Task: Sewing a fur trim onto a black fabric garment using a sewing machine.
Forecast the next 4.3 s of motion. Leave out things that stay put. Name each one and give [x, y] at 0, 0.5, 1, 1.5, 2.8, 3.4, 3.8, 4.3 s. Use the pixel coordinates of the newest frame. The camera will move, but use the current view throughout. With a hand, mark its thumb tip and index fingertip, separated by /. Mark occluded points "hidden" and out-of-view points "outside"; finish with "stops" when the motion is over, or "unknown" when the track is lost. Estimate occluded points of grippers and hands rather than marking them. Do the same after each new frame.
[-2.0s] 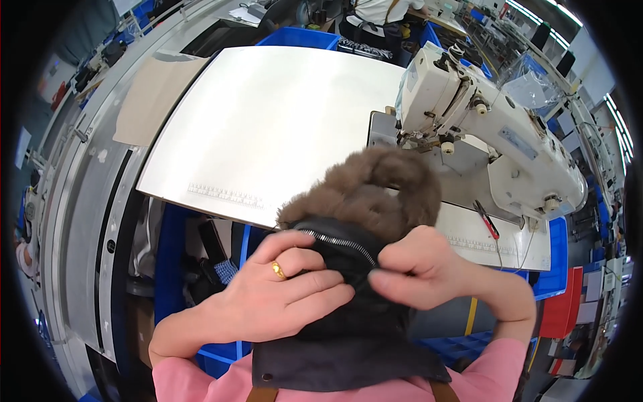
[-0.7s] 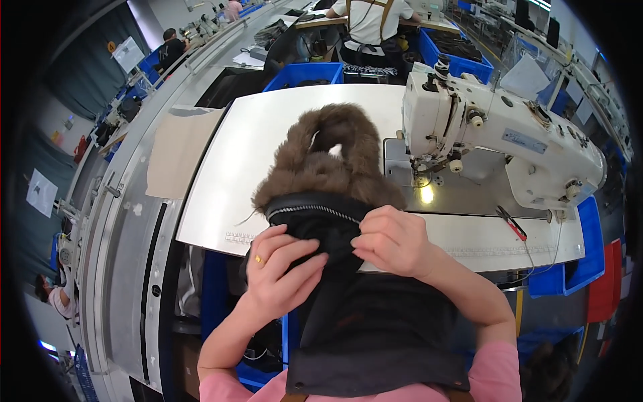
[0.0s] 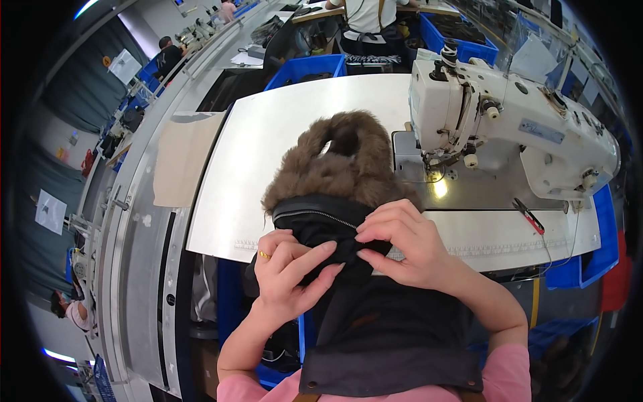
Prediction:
left hand: [334, 263]/[332, 255] [322, 261]/[322, 251] [330, 260]/[318, 253] [326, 257]/[321, 247] [321, 240]/[319, 241] [332, 232]/[334, 235] [330, 240]/[337, 233] [327, 258]/[334, 236]
right hand: [367, 252]/[368, 238] [360, 246]/[356, 237] [350, 244]/[348, 237] [354, 254]/[343, 238] [345, 265]/[346, 252] [357, 261]/[347, 249] [351, 247]/[351, 238] [358, 249]/[357, 238]

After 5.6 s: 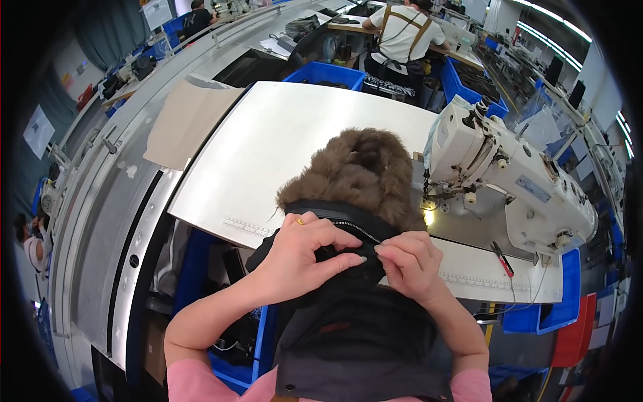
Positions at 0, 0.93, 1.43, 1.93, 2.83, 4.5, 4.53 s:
black zippered fabric piece with brown fur trim: [342, 204] [345, 205] [349, 205] [350, 202] [349, 205] [334, 160] [334, 152]
left hand: [355, 269]/[354, 250] [356, 265]/[357, 254] [355, 266]/[352, 258] [349, 253]/[357, 233] [336, 258]/[351, 249] [363, 229]/[367, 224] [365, 223]/[372, 219]
right hand: [382, 250]/[385, 246] [384, 252]/[389, 251] [381, 254]/[387, 253] [379, 251]/[386, 244] [377, 255]/[382, 249] [366, 220]/[375, 215] [369, 211]/[377, 208]

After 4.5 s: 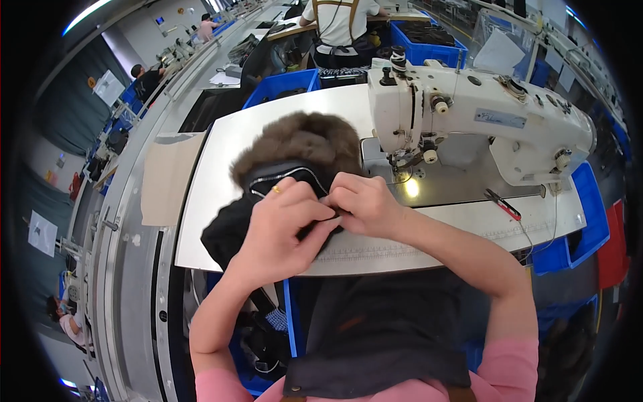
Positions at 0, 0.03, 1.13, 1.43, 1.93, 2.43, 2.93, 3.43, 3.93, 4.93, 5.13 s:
black zippered fabric piece with brown fur trim: [281, 173] [281, 165] [289, 161] [316, 145] [312, 147] [313, 157] [317, 162] [319, 162] [321, 165] [311, 152] [305, 155]
left hand: [329, 226]/[331, 221] [332, 220]/[336, 214] [354, 209]/[358, 192] [359, 199]/[365, 186] [358, 208]/[366, 191] [358, 216]/[367, 200] [360, 221]/[369, 205] [363, 224]/[373, 206] [373, 229]/[381, 207] [380, 197]/[387, 185] [381, 200]/[389, 181]
right hand: [337, 216]/[342, 208] [338, 205]/[342, 201] [311, 185]/[316, 146] [433, 167]/[426, 167] [390, 192]/[391, 196] [367, 195]/[371, 197] [375, 191]/[377, 200] [383, 188]/[384, 199] [382, 194]/[388, 200] [401, 180]/[407, 194] [401, 183]/[409, 196]

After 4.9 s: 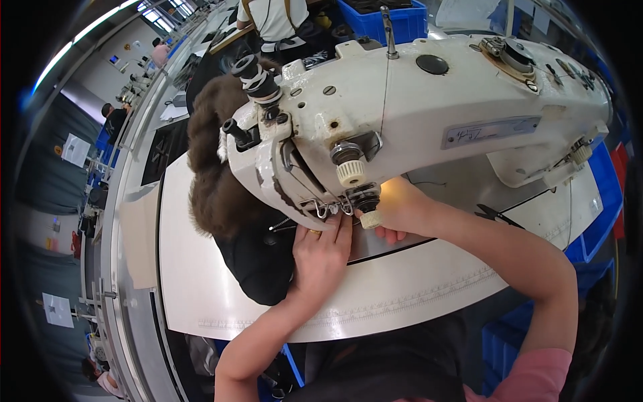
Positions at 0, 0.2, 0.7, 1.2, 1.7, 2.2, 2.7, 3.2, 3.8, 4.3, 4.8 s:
black zippered fabric piece with brown fur trim: [244, 206] [235, 214] [238, 209] [226, 234] [224, 239] [222, 238] [221, 239] [227, 236] [232, 234] [243, 228] [234, 210]
left hand: [341, 234]/[346, 218] [342, 238]/[346, 214] [341, 237]/[344, 214] [312, 242]/[317, 219] [306, 241]/[303, 231] [305, 230]/[306, 222] [313, 234]/[312, 221] [322, 230]/[316, 228] [325, 228]/[325, 219] [343, 242]/[338, 235] [287, 258]/[295, 241]
right hand: [362, 210]/[374, 224] [362, 214]/[375, 227] [363, 211]/[376, 226] [362, 256]/[360, 248] [357, 266]/[343, 248] [352, 262]/[346, 251] [346, 268]/[336, 253] [350, 268]/[339, 248] [354, 261]/[344, 251] [365, 231]/[363, 223] [378, 238]/[367, 233]

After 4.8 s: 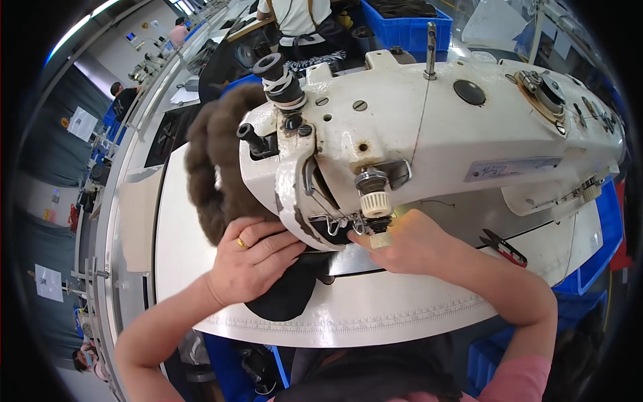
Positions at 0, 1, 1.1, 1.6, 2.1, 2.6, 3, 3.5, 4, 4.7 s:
black zippered fabric piece with brown fur trim: [239, 206] [246, 215] [248, 215] [251, 216] [239, 214] [252, 216] [279, 237] [275, 239] [268, 236] [272, 224]
left hand: [289, 261]/[298, 245] [354, 274]/[351, 254] [353, 273]/[350, 254] [356, 275]/[351, 260] [354, 270]/[349, 249] [356, 270]/[351, 251] [285, 250]/[264, 210] [272, 266]/[245, 263] [266, 251]/[242, 251] [323, 343]/[317, 337]
right hand: [381, 250]/[370, 244] [386, 247]/[393, 246] [388, 252]/[394, 250] [393, 260]/[399, 259] [383, 248]/[373, 233] [368, 233]/[359, 227] [386, 246]/[384, 244] [391, 255]/[399, 254] [387, 245]/[384, 241] [340, 266]/[339, 236]

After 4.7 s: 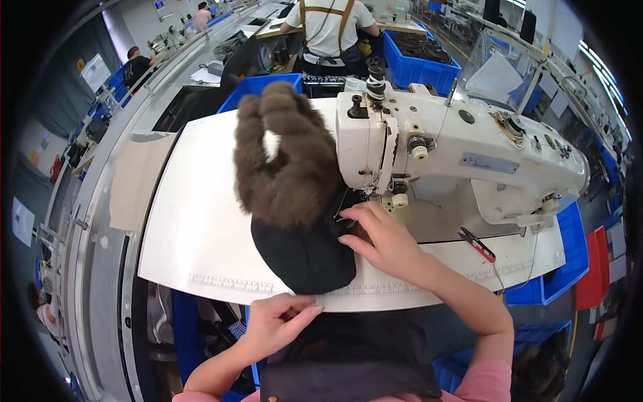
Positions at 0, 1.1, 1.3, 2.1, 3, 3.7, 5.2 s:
black zippered fabric piece with brown fur trim: [293, 196] [315, 174] [314, 169] [302, 175] [306, 187] [284, 186] [263, 181]
left hand: [320, 313]/[313, 310] [352, 264]/[340, 237] [340, 241]/[336, 225] [330, 237]/[320, 235] [319, 250]/[322, 249] [304, 260]/[304, 230] [315, 250]/[324, 235]
right hand: [346, 241]/[349, 215] [354, 272]/[342, 251] [321, 287]/[317, 240] [349, 232]/[350, 222] [379, 229]/[380, 222] [360, 256]/[349, 239] [343, 240]/[338, 229]

